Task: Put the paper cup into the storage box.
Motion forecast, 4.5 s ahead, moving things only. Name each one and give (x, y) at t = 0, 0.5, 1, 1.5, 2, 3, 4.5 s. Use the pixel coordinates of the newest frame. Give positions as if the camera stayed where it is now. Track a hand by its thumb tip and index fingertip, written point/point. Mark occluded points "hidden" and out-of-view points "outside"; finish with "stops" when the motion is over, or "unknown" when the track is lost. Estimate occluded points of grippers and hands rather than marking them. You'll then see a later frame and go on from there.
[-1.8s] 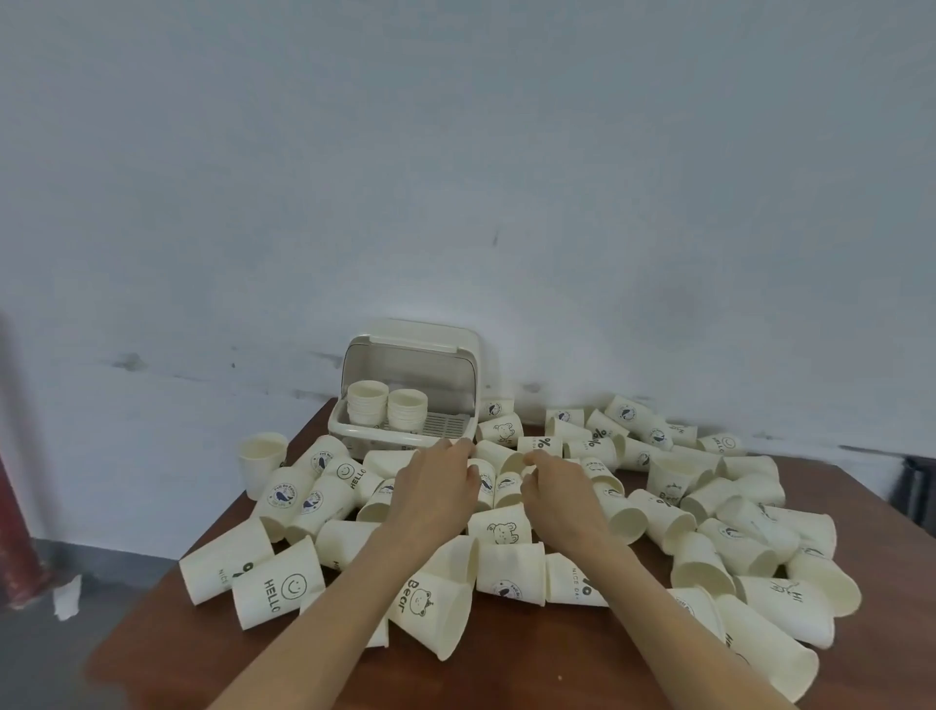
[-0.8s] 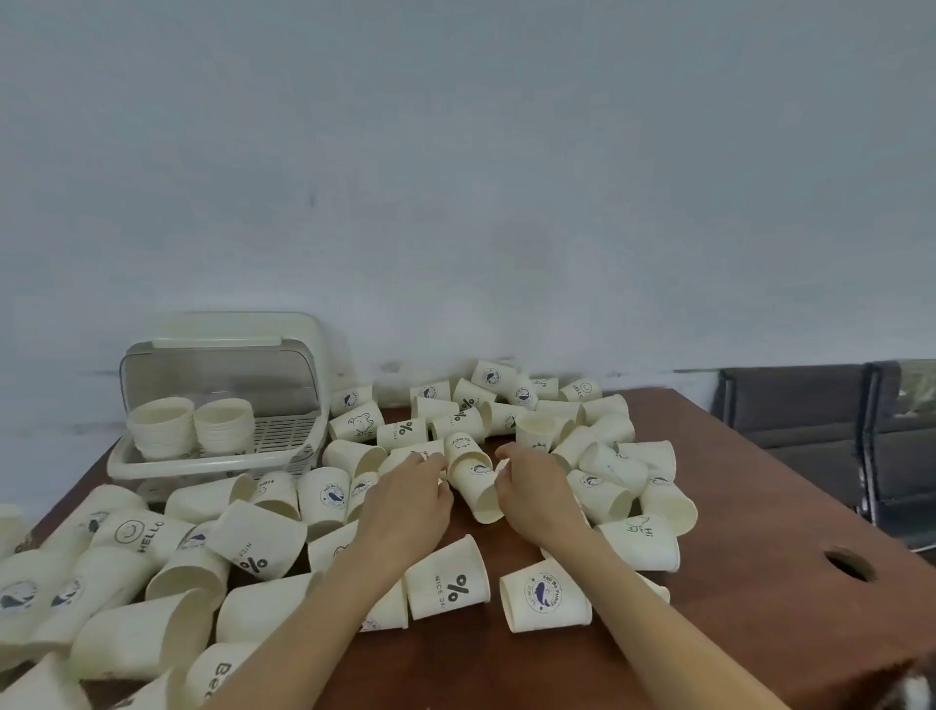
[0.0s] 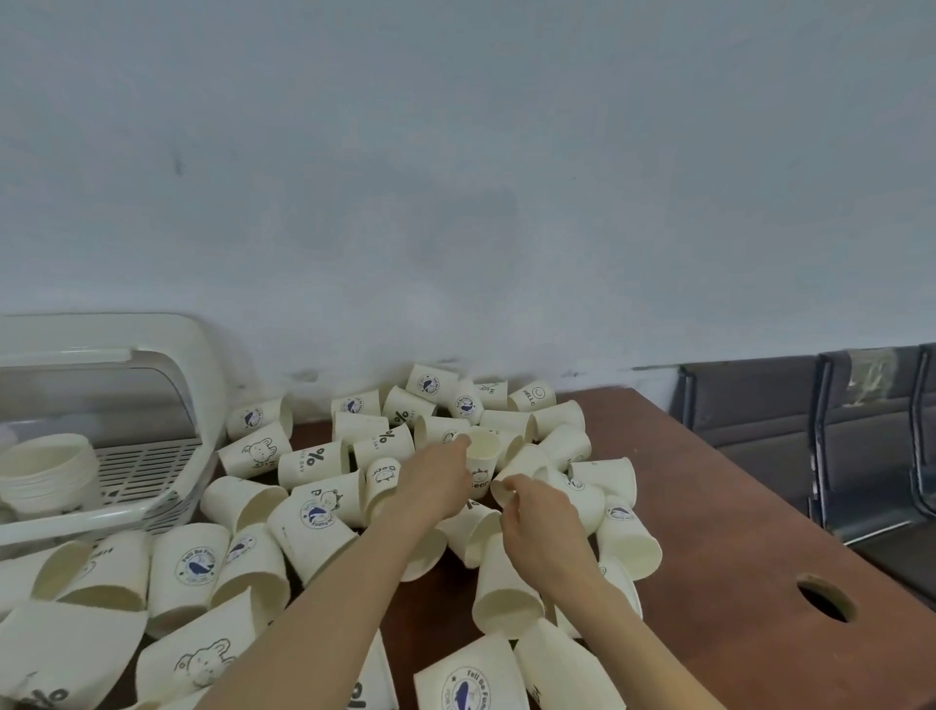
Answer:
paper cup with Bear print: (480, 458) (476, 456) (452, 460) (361, 564) (314, 591) (45, 543) outside
paper cup with blue whale logo: (471, 681) (471, 681) (471, 681) (468, 709) (452, 708) (219, 538) outside
left hand: (459, 463)/(467, 435) (451, 465)/(459, 461) (440, 461)/(431, 469) (343, 556)/(343, 552) (298, 583)/(301, 578) (15, 545)/(30, 550) outside
right hand: (517, 499)/(502, 487) (520, 493)/(508, 484) (531, 554)/(515, 522) (521, 650)/(523, 660) (490, 668)/(490, 672) (240, 536)/(240, 533) (15, 417)/(26, 416)

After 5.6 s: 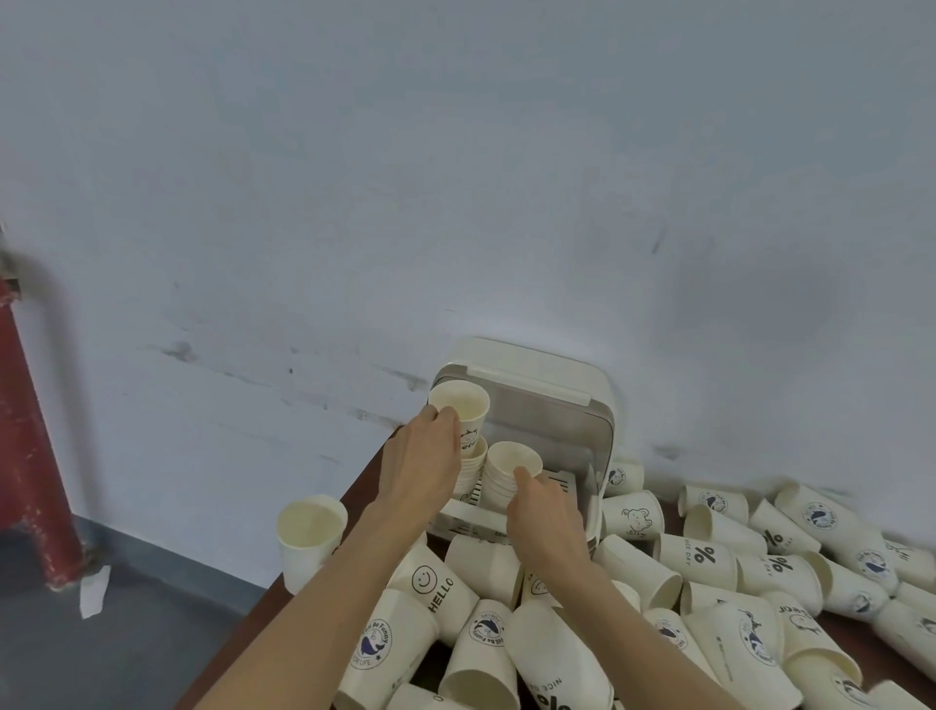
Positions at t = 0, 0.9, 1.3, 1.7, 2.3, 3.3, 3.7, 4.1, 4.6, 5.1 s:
paper cup with Bear print: (461, 414) (456, 444) stops
paper cup with percent sign: outside outside outside outside outside outside outside outside outside (928, 544)
left hand: (450, 413)/(447, 425) (479, 466)/(478, 442) (551, 533)/(547, 507) (596, 623)/(595, 578) outside/(652, 668) outside outside outside/(923, 695) (864, 626)/(855, 609) (769, 581)/(764, 577)
right hand: (528, 497)/(520, 486) (540, 509)/(529, 448) (598, 561)/(583, 512) (660, 638)/(636, 566) outside/(743, 673) outside outside outside/(933, 702) outside (928, 547)/(900, 534)

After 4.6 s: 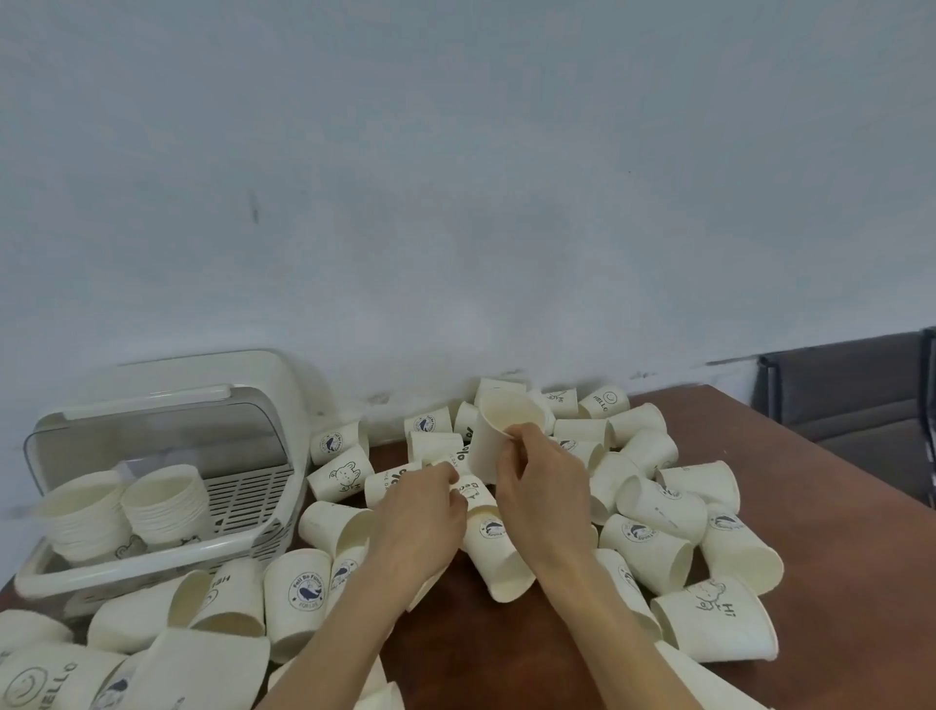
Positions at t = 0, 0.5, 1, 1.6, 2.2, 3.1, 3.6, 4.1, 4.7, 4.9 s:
paper cup with percent sign: (505, 432) (469, 401) (464, 415) (453, 419) (427, 423) (239, 486) (137, 445) (162, 473) (156, 483) (157, 484)
paper cup with percent sign: (392, 483) (392, 483) (392, 483) (407, 476) (361, 454) (177, 512) (56, 571) (44, 555) (73, 488) (78, 495)
left hand: (452, 483)/(459, 470) (411, 479)/(417, 476) (392, 466)/(432, 439) (381, 461)/(402, 450) (342, 435)/(350, 427) (124, 484)/(151, 489) outside/(17, 565) outside (34, 480)/(54, 490) (55, 518)/(70, 519)
right hand: (512, 440)/(505, 431) (484, 400)/(473, 397) (480, 411)/(470, 411) (469, 416)/(459, 419) (442, 419)/(433, 418) (253, 484)/(236, 495) (136, 443)/(141, 451) (170, 493)/(173, 500) (178, 504)/(170, 504) (175, 513)/(166, 503)

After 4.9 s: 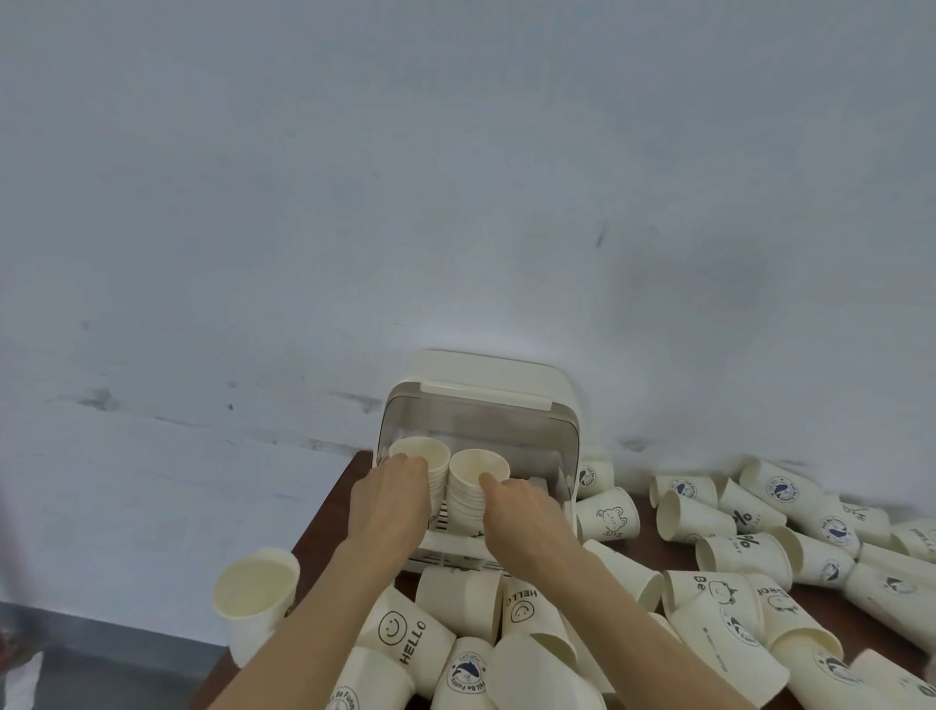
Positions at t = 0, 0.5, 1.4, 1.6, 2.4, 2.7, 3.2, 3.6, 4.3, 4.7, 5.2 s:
left hand: (411, 477)/(418, 482) (484, 528)/(479, 502) outside/(710, 690) outside/(760, 694) outside outside outside outside outside outside outside
right hand: (503, 510)/(490, 496) (552, 550)/(532, 515) outside outside/(782, 700) outside outside outside outside outside outside outside

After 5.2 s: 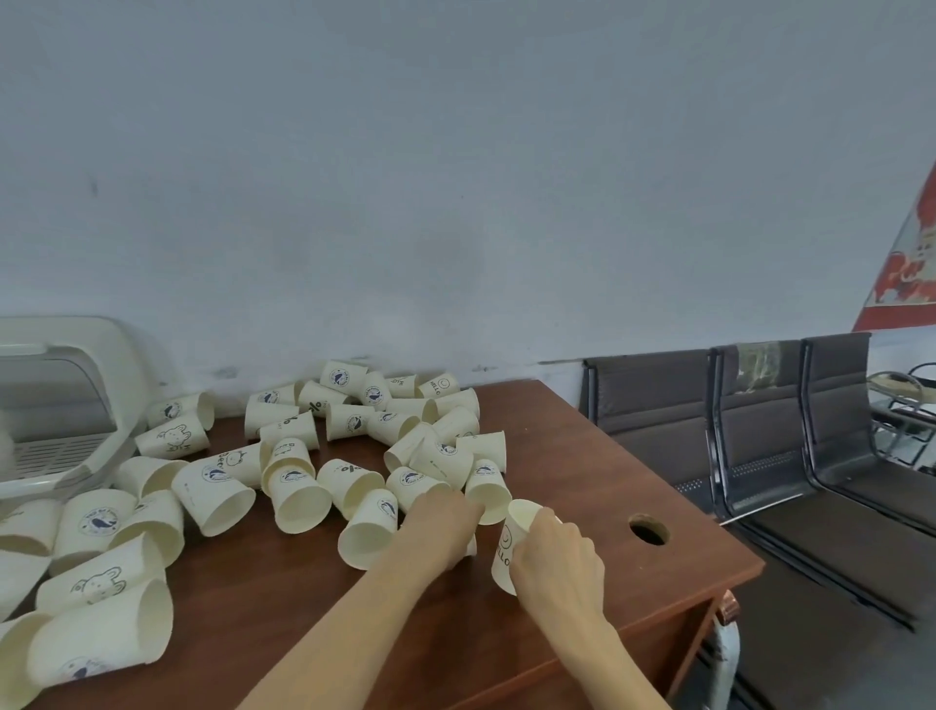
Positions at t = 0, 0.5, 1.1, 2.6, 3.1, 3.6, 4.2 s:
paper cup with HELLO smiley: (516, 545) (481, 520) (300, 493) outside outside outside outside
paper cup with Hi cartoon: (465, 542) (434, 515) (223, 501) outside outside outside outside
left hand: (451, 527)/(464, 512) (417, 493)/(421, 492) (191, 505)/(192, 506) outside outside outside outside
right hand: (529, 530)/(538, 514) (495, 502)/(502, 492) (300, 483)/(310, 472) outside outside outside outside

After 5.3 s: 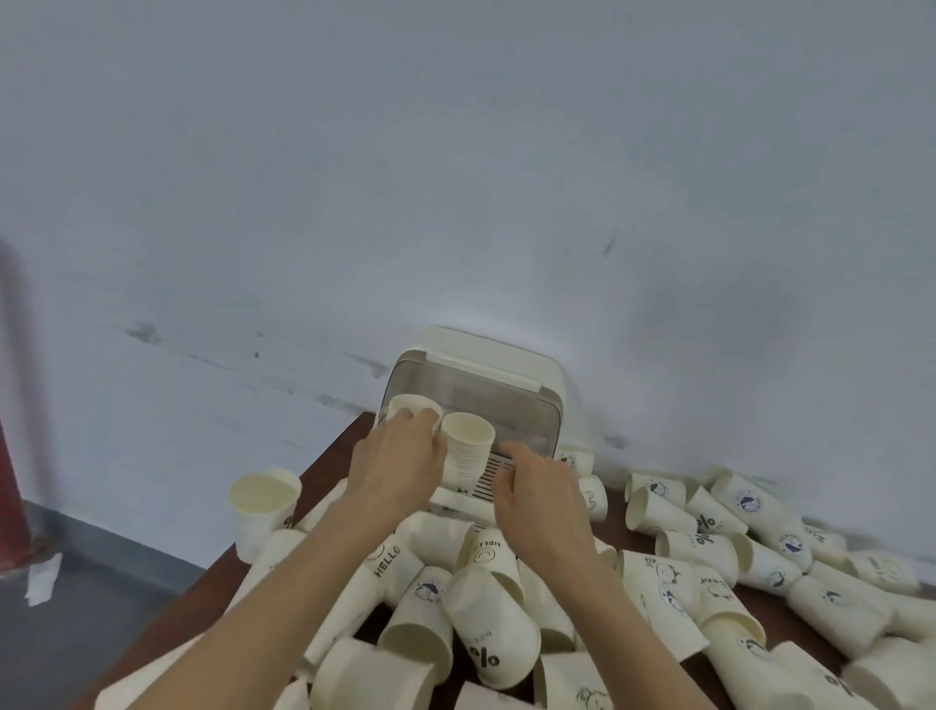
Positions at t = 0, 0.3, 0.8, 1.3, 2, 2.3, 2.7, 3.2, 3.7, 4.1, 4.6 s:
paper cup with blue whale logo: outside outside outside outside outside outside (583, 705) (591, 668) (597, 648) (623, 602) (595, 590)
white paper cup: outside outside outside outside outside outside outside outside (527, 686) (537, 618) (512, 575)
left hand: (441, 424)/(434, 417) (470, 489)/(465, 474) (506, 573)/(507, 552) (592, 624)/(592, 588) (585, 662)/(593, 628) (583, 678)/(591, 641) (549, 693)/(589, 704) outside (548, 663)/(556, 669) (542, 617)/(548, 617) (513, 586)/(512, 577)
right hand: (508, 466)/(493, 453) (509, 523)/(491, 498) (601, 596)/(578, 567) (668, 647)/(648, 606) outside outside outside outside (684, 690)/outside (687, 655)/(677, 675) (646, 631)/(636, 646)

